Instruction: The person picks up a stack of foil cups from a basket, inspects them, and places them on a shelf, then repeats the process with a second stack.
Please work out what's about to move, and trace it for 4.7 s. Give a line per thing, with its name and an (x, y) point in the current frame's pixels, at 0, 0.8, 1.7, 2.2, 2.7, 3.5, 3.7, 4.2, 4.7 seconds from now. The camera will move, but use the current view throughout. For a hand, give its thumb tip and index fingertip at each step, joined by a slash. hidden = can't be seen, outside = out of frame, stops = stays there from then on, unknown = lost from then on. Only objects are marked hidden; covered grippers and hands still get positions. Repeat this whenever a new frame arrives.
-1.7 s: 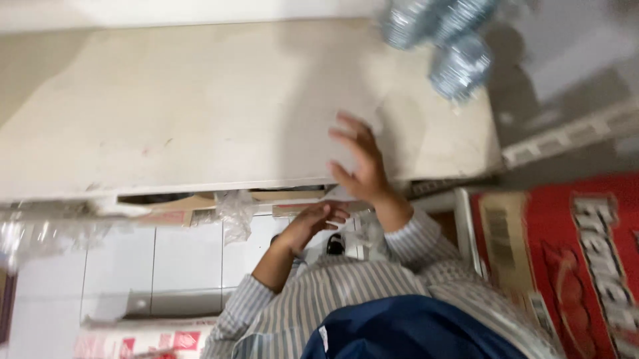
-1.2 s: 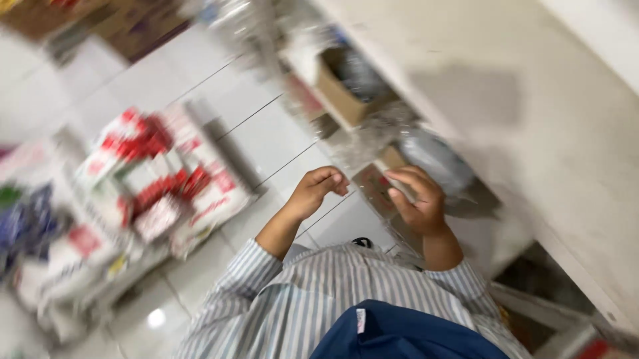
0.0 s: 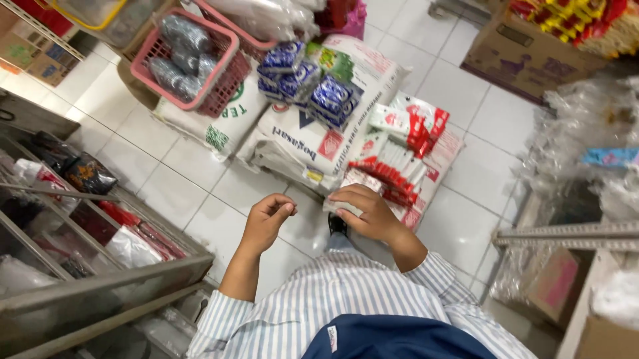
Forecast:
wrapped stack of silver foil cups: (208, 68) (208, 68) (208, 68) (208, 68) (198, 66) (193, 59) (200, 48) (217, 110) (272, 160)
left hand: (291, 208)/(294, 207) (209, 149)/(217, 160) (195, 100)/(198, 110) (174, 90)/(180, 96) (128, 62)/(133, 68) (153, 52)/(157, 59) (163, 51)/(169, 54) (193, 79)/(228, 93) (268, 131)/(291, 155)
right hand: (342, 214)/(332, 201) (259, 126)/(248, 116) (278, 105)/(280, 101) (211, 74)/(208, 67) (214, 77)/(200, 60) (197, 72)/(199, 53) (204, 64)/(210, 61) (238, 127)/(238, 118) (282, 166)/(301, 161)

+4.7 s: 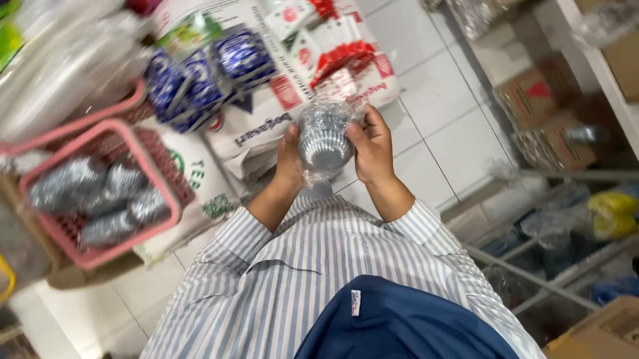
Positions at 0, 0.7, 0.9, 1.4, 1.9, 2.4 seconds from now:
wrapped stack of silver foil cups: (324, 138) (446, 101) (457, 104) (529, 95) (610, 88) outside
left hand: (289, 126)/(318, 120) (470, 78)/(455, 79) (483, 71)/(480, 71) (573, 59)/(565, 58) (607, 60)/(604, 77) outside
right hand: (351, 125)/(351, 103) (493, 72)/(512, 54) (499, 82)/(506, 71) (557, 64)/(543, 73) (633, 94)/outside outside

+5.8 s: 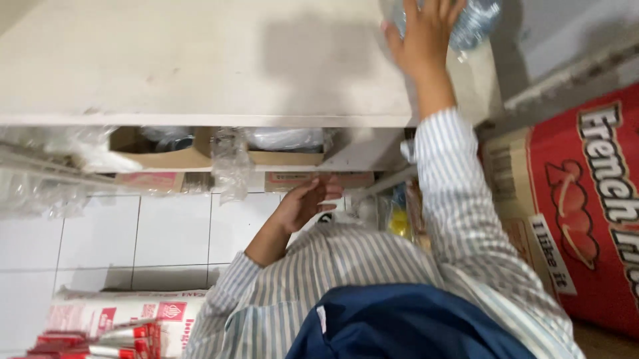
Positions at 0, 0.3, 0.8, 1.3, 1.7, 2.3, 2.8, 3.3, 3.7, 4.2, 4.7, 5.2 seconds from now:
left hand: (315, 179)/(334, 178) (206, 264)/(217, 245) outside outside outside outside outside outside outside outside outside outside
right hand: (389, 24)/outside (241, 197)/(228, 177) outside outside outside outside outside outside outside outside outside outside

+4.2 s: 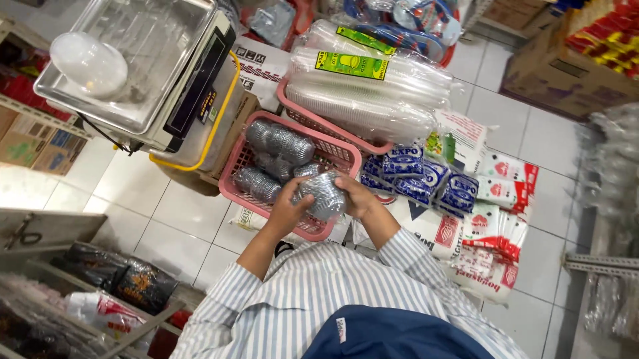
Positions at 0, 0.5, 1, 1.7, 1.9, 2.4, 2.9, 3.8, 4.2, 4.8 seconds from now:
wrapped stack of silver foil cups: (321, 194) (325, 218) (384, 247) (556, 340) outside outside outside outside outside outside
left hand: (312, 198)/(308, 180) (315, 191)/(321, 197) (358, 211)/(372, 217) (518, 285)/(523, 300) (550, 308)/(547, 323) outside outside outside outside outside
right hand: (338, 180)/(322, 175) (357, 226)/(347, 202) (409, 267)/(407, 232) outside/(550, 352) outside outside outside outside outside outside

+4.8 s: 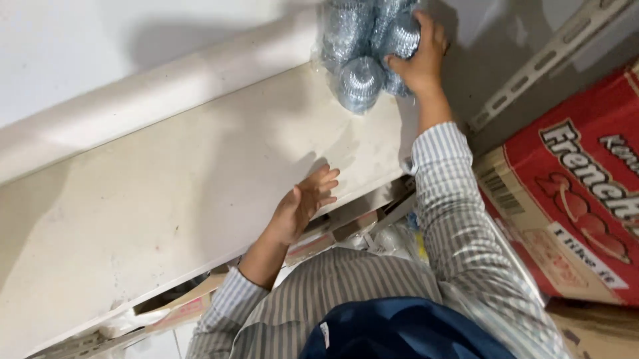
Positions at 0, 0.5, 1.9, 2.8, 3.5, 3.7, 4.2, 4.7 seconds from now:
left hand: (294, 187)/(329, 167) (302, 181)/(319, 164) outside outside outside outside outside outside
right hand: (390, 59)/(418, 14) (397, 64)/(433, 30) outside outside outside outside outside outside

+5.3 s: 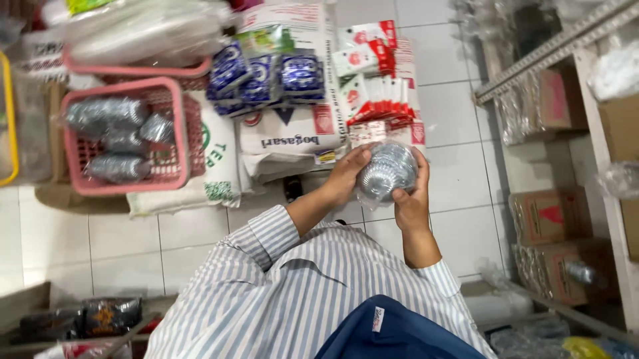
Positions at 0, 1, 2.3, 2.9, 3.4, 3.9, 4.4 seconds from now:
wrapped stack of silver foil cups: (386, 173) (594, 199) outside outside outside hidden hidden
left hand: (366, 151)/(380, 145) (609, 167)/(600, 193) outside outside outside outside outside
right hand: (396, 193)/(410, 149) (620, 221)/outside outside outside outside outside outside

